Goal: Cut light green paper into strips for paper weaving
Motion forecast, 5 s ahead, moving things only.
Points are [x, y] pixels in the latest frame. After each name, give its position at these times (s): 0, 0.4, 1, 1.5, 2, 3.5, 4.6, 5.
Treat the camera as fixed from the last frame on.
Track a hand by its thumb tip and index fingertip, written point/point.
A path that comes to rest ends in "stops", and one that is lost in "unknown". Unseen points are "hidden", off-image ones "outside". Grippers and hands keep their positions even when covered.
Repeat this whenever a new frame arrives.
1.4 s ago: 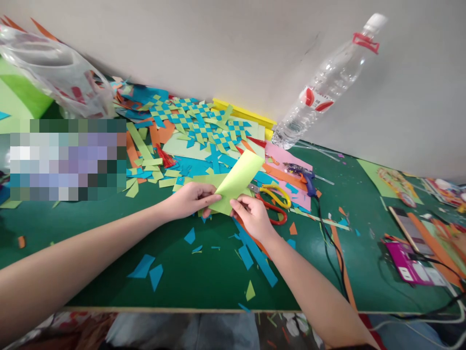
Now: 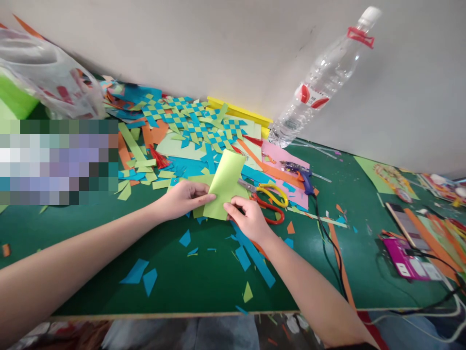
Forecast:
folded light green paper: [225, 185] [223, 187] [218, 188] [217, 190] [216, 192] [213, 194] [212, 195] [212, 202]
left hand: [216, 198]/[211, 205] [217, 194]/[214, 201] [215, 190]/[210, 199] [213, 185]/[210, 191] [211, 182]/[208, 189] [197, 169]/[197, 166] [196, 167]/[197, 176] [200, 171]/[195, 184]

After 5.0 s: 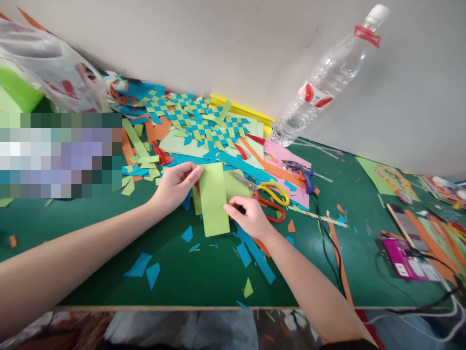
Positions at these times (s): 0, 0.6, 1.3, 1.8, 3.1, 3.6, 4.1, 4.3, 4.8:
folded light green paper: [214, 199] [217, 209] [217, 209] [218, 210] [219, 206] [221, 199] [227, 193] [229, 191] [232, 188]
left hand: [203, 168]/[197, 181] [210, 179]/[199, 192] [212, 181]/[197, 194] [210, 178]/[201, 194] [215, 187]/[201, 202] [217, 192]/[202, 205] [220, 202]/[204, 208] [220, 202]/[202, 210] [221, 203]/[201, 210]
right hand: [224, 205]/[231, 216] [224, 205]/[232, 216] [225, 205]/[233, 216] [225, 206]/[234, 216] [227, 201]/[234, 214] [230, 199]/[234, 211] [235, 196]/[237, 208] [237, 195]/[239, 206] [240, 194]/[241, 205]

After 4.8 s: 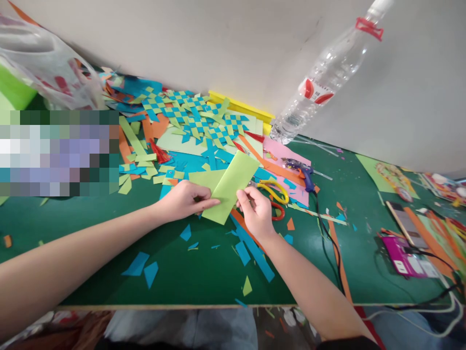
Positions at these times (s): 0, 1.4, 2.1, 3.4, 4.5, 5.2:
folded light green paper: [231, 187] [238, 181] [212, 215] [211, 204] [213, 201] [213, 201]
scissors with red and yellow handles: [266, 192] [266, 192] [266, 192] [258, 191] [256, 198] [257, 197]
left hand: [219, 202]/[199, 209] [214, 193]/[199, 207] [219, 204]/[230, 196] [214, 191]/[219, 184] [213, 192]/[218, 188] [209, 189]/[218, 182]
right hand: [238, 192]/[240, 204] [248, 189]/[247, 201] [230, 196]/[228, 200] [261, 199]/[264, 186] [260, 212]/[264, 193] [261, 209]/[264, 192]

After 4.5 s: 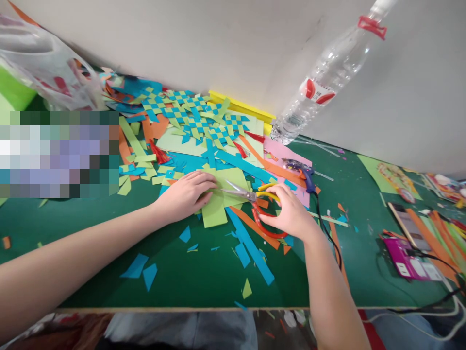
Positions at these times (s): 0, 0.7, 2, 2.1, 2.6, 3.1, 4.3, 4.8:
folded light green paper: [213, 202] [213, 202] [213, 202] [213, 202] [215, 202] [213, 194] [215, 199] [209, 190]
scissors with red and yellow handles: [256, 199] [258, 198] [259, 216] [257, 219] [247, 223] [257, 209] [262, 196] [263, 196]
left hand: [213, 193]/[218, 189] [209, 190]/[219, 183] [212, 191]/[219, 187] [212, 192]/[219, 187] [215, 193]/[221, 186] [213, 190]/[223, 184] [209, 186]/[219, 182] [203, 181]/[210, 175]
right hand: [260, 213]/[264, 194] [262, 211]/[265, 193] [270, 229]/[262, 211] [269, 231]/[261, 212] [259, 233]/[250, 215] [268, 222]/[261, 199] [267, 207]/[267, 192] [267, 206]/[267, 192]

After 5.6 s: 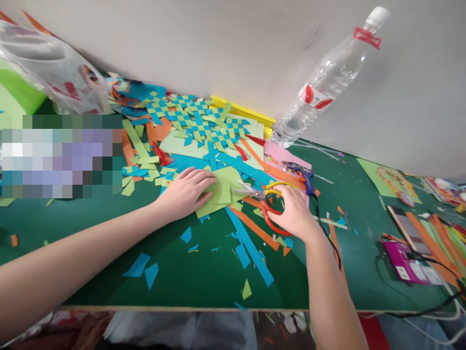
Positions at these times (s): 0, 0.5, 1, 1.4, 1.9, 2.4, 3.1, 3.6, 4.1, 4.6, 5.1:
scissors with red and yellow handles: [264, 197] [263, 203] [262, 206] [261, 206] [263, 204] [262, 206] [261, 206] [261, 205] [258, 205] [256, 206] [254, 208]
left hand: [212, 192]/[219, 182] [212, 193]/[223, 188] stops
right hand: [268, 208]/[269, 191] [267, 213]/[266, 197] [270, 216]/[266, 199] [266, 215]/[263, 199] [271, 214]/[268, 198] [270, 216]/[266, 200] [270, 217]/[265, 200] [269, 215]/[265, 197] [266, 215]/[261, 198] [262, 216]/[260, 200] [261, 219]/[257, 201]

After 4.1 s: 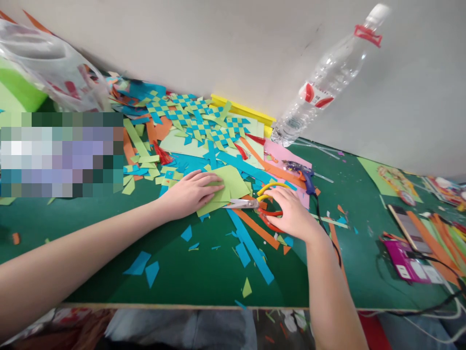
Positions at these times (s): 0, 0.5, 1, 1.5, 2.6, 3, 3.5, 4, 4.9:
left hand: [215, 194]/[225, 190] [212, 193]/[225, 189] [212, 193]/[225, 189] [208, 192]/[224, 189] [216, 187]/[226, 180] [210, 186]/[222, 181] [213, 194]/[227, 191] stops
right hand: [266, 214]/[261, 197] [262, 214]/[260, 198] [261, 217]/[257, 200] [255, 216]/[253, 199] [266, 217]/[262, 203] [267, 218]/[262, 203] [265, 217]/[262, 199] [259, 217]/[256, 198] [261, 218]/[256, 202]

